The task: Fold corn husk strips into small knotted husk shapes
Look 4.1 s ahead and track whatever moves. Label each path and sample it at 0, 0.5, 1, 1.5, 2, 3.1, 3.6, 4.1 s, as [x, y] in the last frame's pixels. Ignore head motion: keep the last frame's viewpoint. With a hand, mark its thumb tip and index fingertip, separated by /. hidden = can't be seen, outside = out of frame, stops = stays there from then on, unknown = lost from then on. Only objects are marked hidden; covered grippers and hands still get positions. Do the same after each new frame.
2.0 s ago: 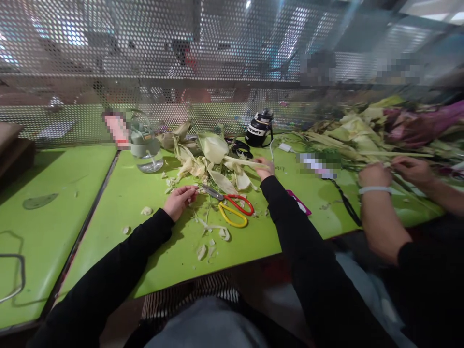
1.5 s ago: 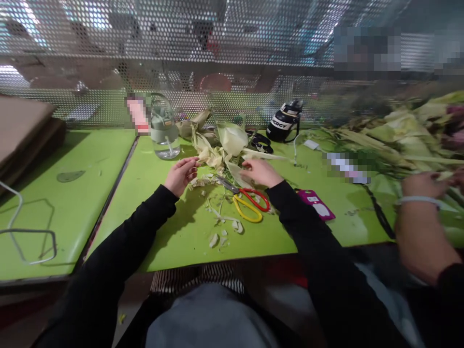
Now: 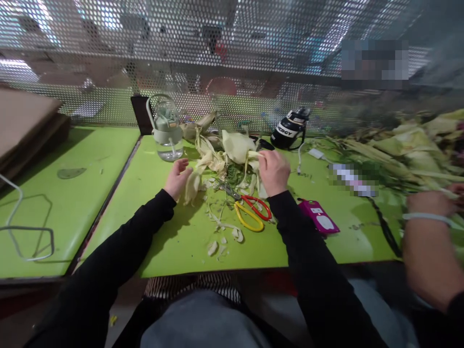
broad pale corn husk: [238, 145] [238, 145] [238, 145] [245, 151] [239, 171] [226, 193] [252, 209] [298, 238]
pale corn husk piece: [257, 176] [245, 179] [269, 197] stops
bunch of corn husk scraps: hidden hidden hidden hidden hidden [246, 151] [237, 155] [249, 164]
left hand: [193, 168]/[190, 162] [229, 166]/[229, 152] [247, 184]/[242, 171] [241, 158]/[241, 163] [243, 168]/[249, 167] [246, 165]/[245, 163] unknown
right hand: [259, 157]/[252, 157] [249, 165]/[248, 170] [247, 162]/[250, 160] [250, 161]/[257, 153] [255, 156]/[252, 161] [243, 169]/[251, 155] [236, 167]/[244, 154] [255, 157]/[261, 149]

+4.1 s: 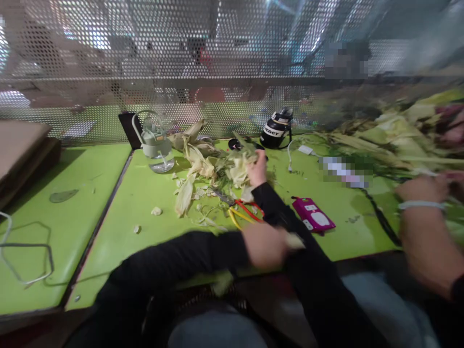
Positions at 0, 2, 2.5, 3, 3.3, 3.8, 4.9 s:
broad pale corn husk: [291, 242] hidden hidden [205, 208] [208, 214] [206, 205] [206, 199]
bunch of corn husk scraps: [240, 169] [222, 171] stops

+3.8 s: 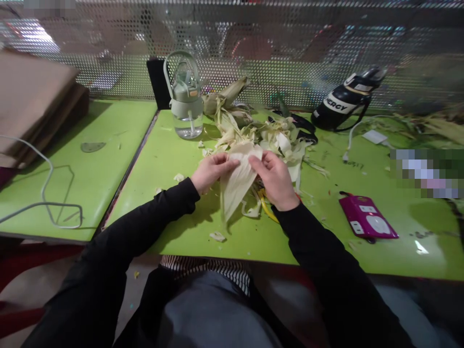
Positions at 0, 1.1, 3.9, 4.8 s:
left hand: [243, 161]/[237, 164] [238, 174]/[235, 177] [246, 155]/[258, 157] [231, 156]/[242, 155]
right hand: [246, 156]/[248, 159] [237, 170]/[246, 178] [237, 167]/[243, 187] [271, 153]/[271, 153]

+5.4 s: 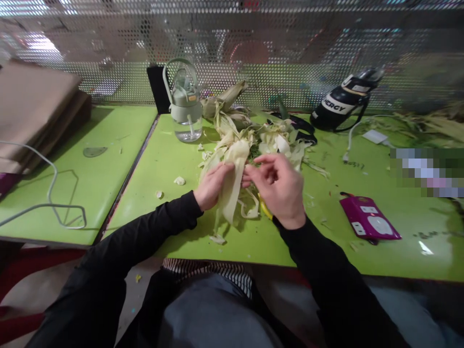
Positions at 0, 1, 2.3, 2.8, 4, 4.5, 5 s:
broad pale corn husk: [233, 180] [236, 202] [235, 195] [294, 161] [264, 189] [272, 195] [261, 185]
left hand: [235, 165]/[250, 166] [245, 172]/[259, 174] [243, 177]/[258, 179] [224, 191]/[233, 191] [253, 192]/[251, 194] [252, 199]/[256, 180] [254, 186]/[252, 193]
right hand: [242, 171]/[247, 165] [248, 169]/[253, 167] [249, 166]/[251, 164] [319, 136]/[327, 141] [269, 149]/[274, 154] [266, 151]/[269, 160] [268, 150]/[271, 155]

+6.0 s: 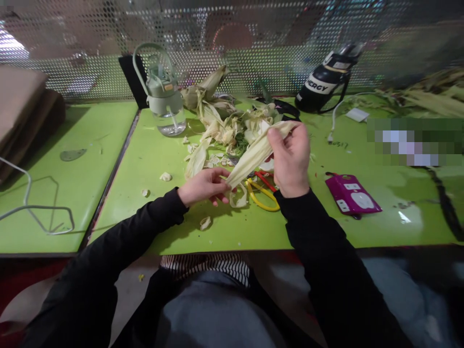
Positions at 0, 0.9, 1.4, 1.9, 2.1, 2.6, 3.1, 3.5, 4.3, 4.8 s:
broad pale corn husk: [254, 157] [235, 175] [215, 166] [207, 160] [206, 158] [203, 157] [203, 159] [203, 159] [203, 162] [206, 164]
left hand: [233, 186]/[233, 180] [238, 168]/[231, 178] [206, 148]/[215, 148] [195, 143]/[203, 140] [193, 142]/[201, 138] [190, 141]/[199, 136] [191, 142]/[202, 138] stops
right hand: [269, 126]/[276, 129] [239, 146]/[248, 141] [215, 172]/[229, 178] [217, 176]/[224, 179] [217, 173]/[222, 174] [211, 185]/[216, 186] [211, 189]/[213, 189] [210, 190]/[212, 188] [211, 195]/[212, 192] [203, 184]/[212, 183]

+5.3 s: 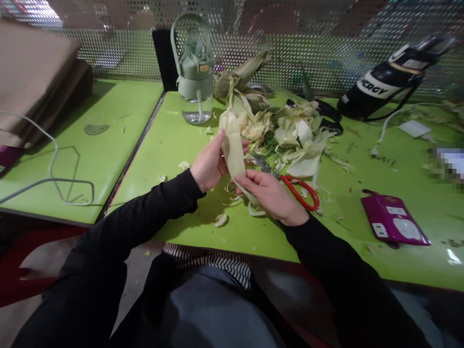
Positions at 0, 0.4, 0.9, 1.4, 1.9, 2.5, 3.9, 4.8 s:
broad pale corn husk: [233, 147] [238, 145] [237, 145] [274, 153] [255, 170] [254, 175] [257, 168] [276, 175]
left hand: [226, 133]/[244, 133] [238, 145]/[253, 148] [240, 147]/[251, 150] [265, 177]/[267, 178] [253, 157]/[247, 158] [254, 163]/[247, 163] [251, 170]/[242, 171] [277, 174]/[262, 177]
right hand: [232, 174]/[237, 187] [236, 172]/[239, 186] [255, 157]/[246, 172] [272, 148]/[274, 160] [257, 159]/[260, 166] [253, 164]/[253, 166] [254, 168]/[264, 176] [270, 154]/[272, 154]

